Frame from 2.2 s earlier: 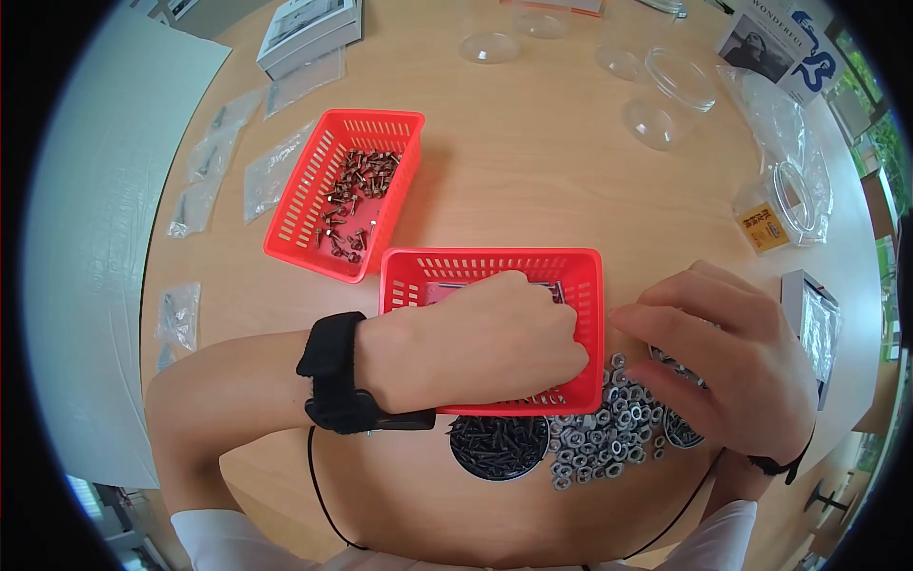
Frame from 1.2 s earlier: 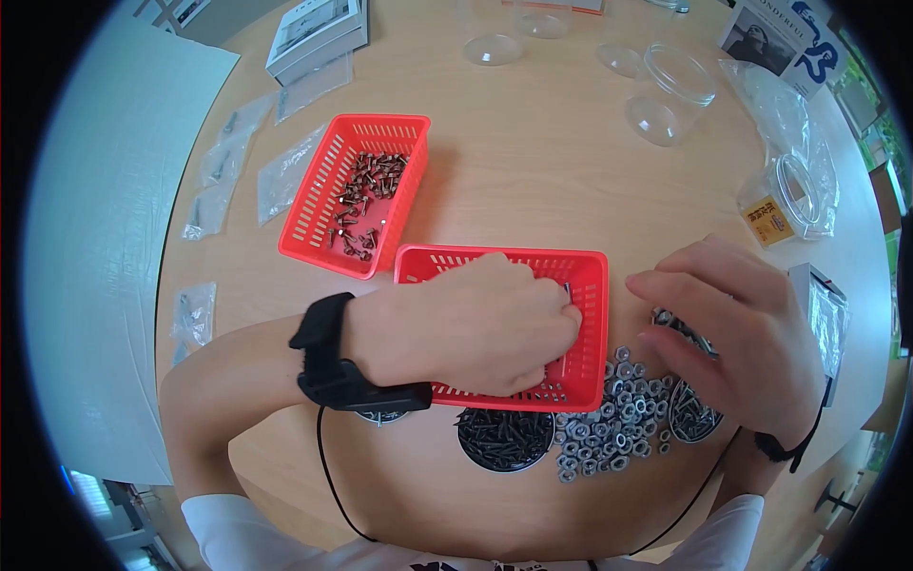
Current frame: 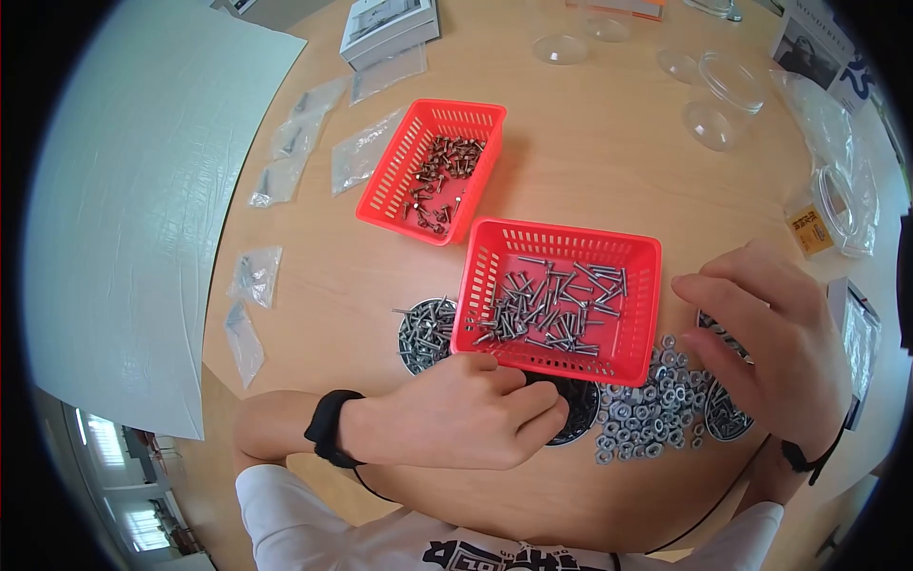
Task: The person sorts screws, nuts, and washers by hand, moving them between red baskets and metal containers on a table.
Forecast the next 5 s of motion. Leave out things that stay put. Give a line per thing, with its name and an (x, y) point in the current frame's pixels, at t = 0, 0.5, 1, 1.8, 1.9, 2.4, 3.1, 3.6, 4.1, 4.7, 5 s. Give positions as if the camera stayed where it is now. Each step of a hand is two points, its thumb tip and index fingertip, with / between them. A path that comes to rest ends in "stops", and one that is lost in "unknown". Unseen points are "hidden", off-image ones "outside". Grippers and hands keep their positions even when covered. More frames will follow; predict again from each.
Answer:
bunch of silver screws: hidden hidden hidden hidden hidden hidden (551, 290) (558, 280) (559, 276) (578, 269) (581, 275)
left hand: (514, 419)/(537, 403) (512, 319)/(529, 306) (529, 327)/(578, 319) (546, 327)/(578, 303) (553, 333)/(579, 314) (544, 324)/(560, 316) (540, 317)/(547, 292) (545, 276)/(555, 267) (557, 257)/(560, 270) (551, 254)/(565, 268) (548, 250)/(569, 264)
right hand: (697, 346)/(693, 292) (687, 338)/(677, 287) (677, 331)/(668, 293) (679, 333)/(667, 290) (679, 335)/(669, 291) (683, 356)/(680, 306) (562, 352)/(578, 313) (565, 292)/(565, 273) (581, 276)/(577, 261) (595, 271)/(584, 249) (594, 273)/(587, 254)

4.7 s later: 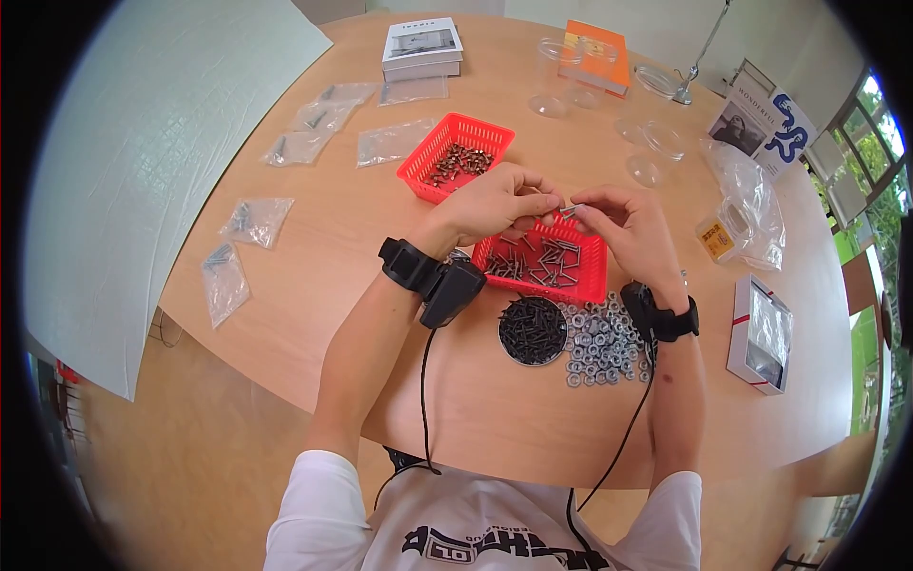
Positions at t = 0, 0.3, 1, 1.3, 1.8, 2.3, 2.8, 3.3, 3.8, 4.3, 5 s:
bunch of silver screws: (568, 211) (568, 217) (558, 245) (558, 247) (562, 249) (508, 276) (441, 272) (427, 270) hidden hidden hidden
left hand: (555, 200)/(559, 212) (551, 201)/(560, 213) (546, 210)/(548, 219) (538, 218)/(539, 225) (541, 215)/(537, 223) (449, 236)/(455, 242) (428, 262)/(427, 252) (420, 244)/(414, 240) (417, 234)/(414, 242) (404, 220)/(408, 231) (403, 215)/(405, 227)
right hand: (579, 210)/(571, 202) (577, 214)/(571, 208) (566, 236)/(570, 241) (566, 240)/(574, 241) (578, 250)/(577, 241) (521, 276)/(530, 269) (452, 285)/(456, 279) (431, 286)/(448, 273) (437, 272)/(443, 266) (452, 243)/(446, 231) (527, 250)/(531, 239)

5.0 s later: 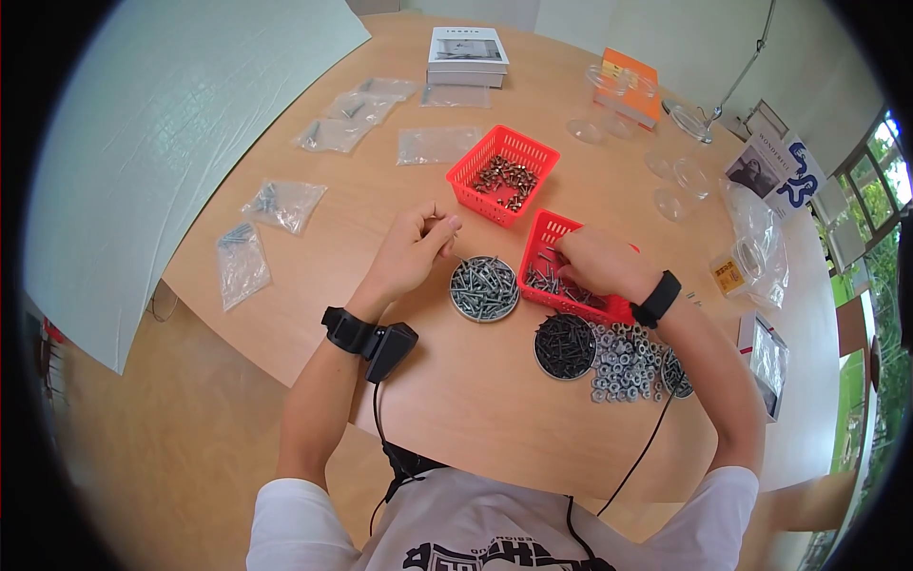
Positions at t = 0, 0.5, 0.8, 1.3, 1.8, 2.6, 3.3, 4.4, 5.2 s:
right hand: (564, 268)/(568, 259) (565, 273)/(564, 261) (551, 261)/(551, 254) (549, 263)/(551, 254) (499, 262)/(498, 256) (491, 271)/(492, 258) (568, 272)/(555, 266) (563, 291)/(569, 278) (561, 262)/(566, 253)

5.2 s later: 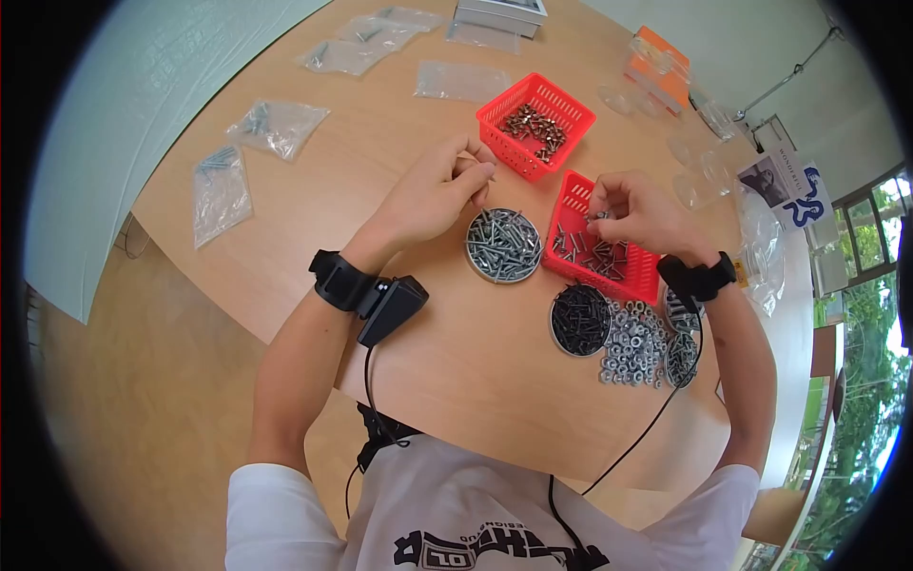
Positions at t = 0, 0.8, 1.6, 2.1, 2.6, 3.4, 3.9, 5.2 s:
few silver screws: (599, 216) (505, 231) hidden hidden hidden hidden hidden hidden
left hand: (493, 165)/(490, 171) (497, 176)/(489, 193) (491, 175)/(483, 179) (491, 174)/(483, 179) (493, 171)/(484, 182) (493, 172)/(486, 180) (493, 173)/(486, 182) (524, 205)/(533, 197)
right hand: (595, 231)/(602, 222) (517, 234)/(511, 222) (527, 204)/(527, 191) (531, 221)/(528, 212) (534, 221)/(540, 206) (544, 217)/(524, 210) (588, 193)/(591, 182) (580, 234)/(577, 233)

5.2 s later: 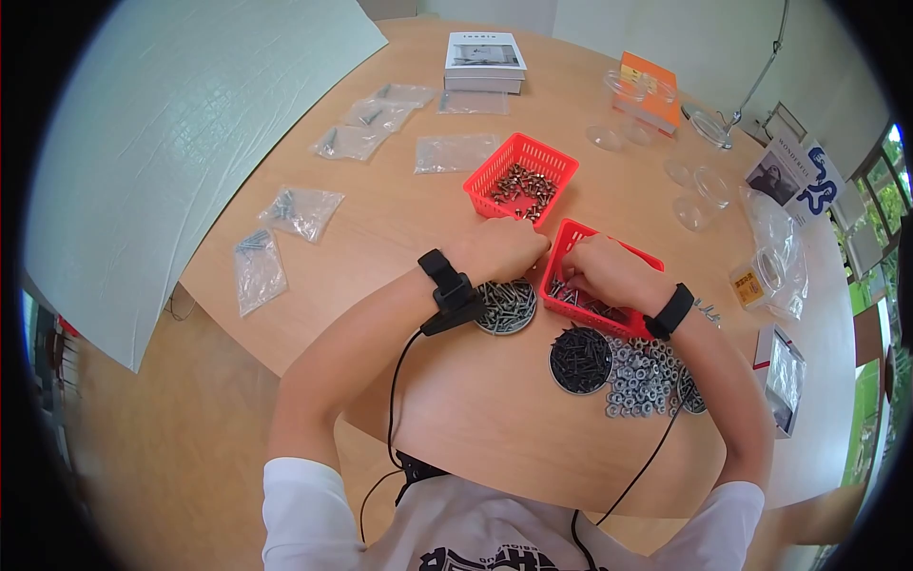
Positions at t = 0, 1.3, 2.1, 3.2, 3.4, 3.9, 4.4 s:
silver screw with wide head: hidden hidden hidden (470, 226) (470, 227) (455, 221) (451, 223)
left hand: (519, 261)/(527, 252) (521, 260)/(523, 258) (530, 244)/(517, 246) (462, 217)/(470, 238) (463, 218)/(471, 237) (448, 210)/(457, 227) (442, 214)/(449, 231)
right hand: (574, 280)/(572, 279) (583, 286)/(575, 278) (589, 273)/(587, 265) (517, 329)/(512, 325) (525, 314)/(523, 309) (625, 285)/(618, 279) (621, 294)/(605, 272)

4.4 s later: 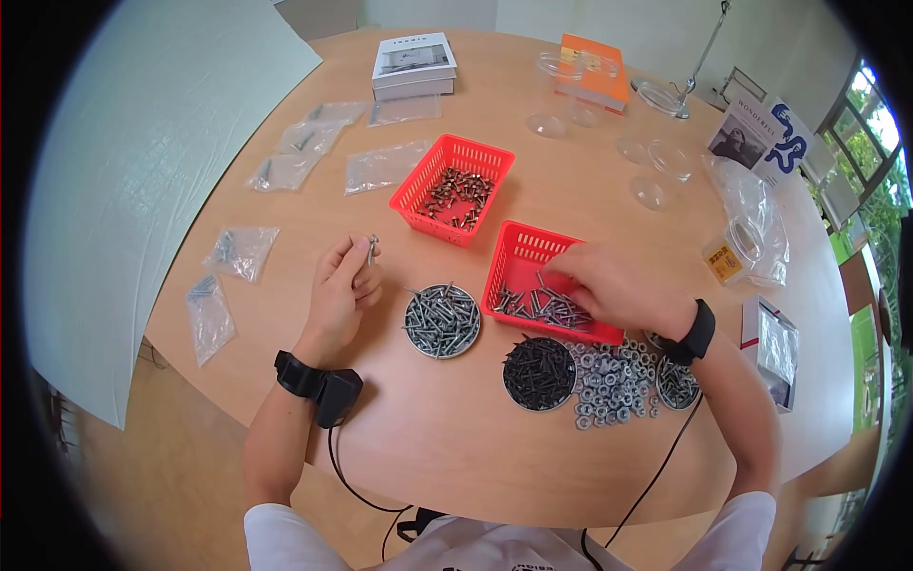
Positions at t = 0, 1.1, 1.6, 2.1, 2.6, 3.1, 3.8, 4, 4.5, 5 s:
silver screw with wide head: (371, 247) (386, 241) (391, 245) stops
few silver screws: hidden hidden (535, 286) (531, 284) (532, 286) (432, 308) hidden hidden hidden hidden
left hand: (362, 239)/(372, 255) (376, 230)/(387, 245) (383, 235)/(392, 250) (384, 235)/(390, 252) stops
right hand: (575, 295)/(554, 273) (564, 294)/(564, 292) (559, 296)/(562, 290) (548, 295)/(554, 286) (550, 298)/(558, 286) (452, 323)/(458, 312) (502, 271)/(508, 264) (561, 272)/(556, 264) (543, 292)/(547, 288) (539, 297)/(527, 288)

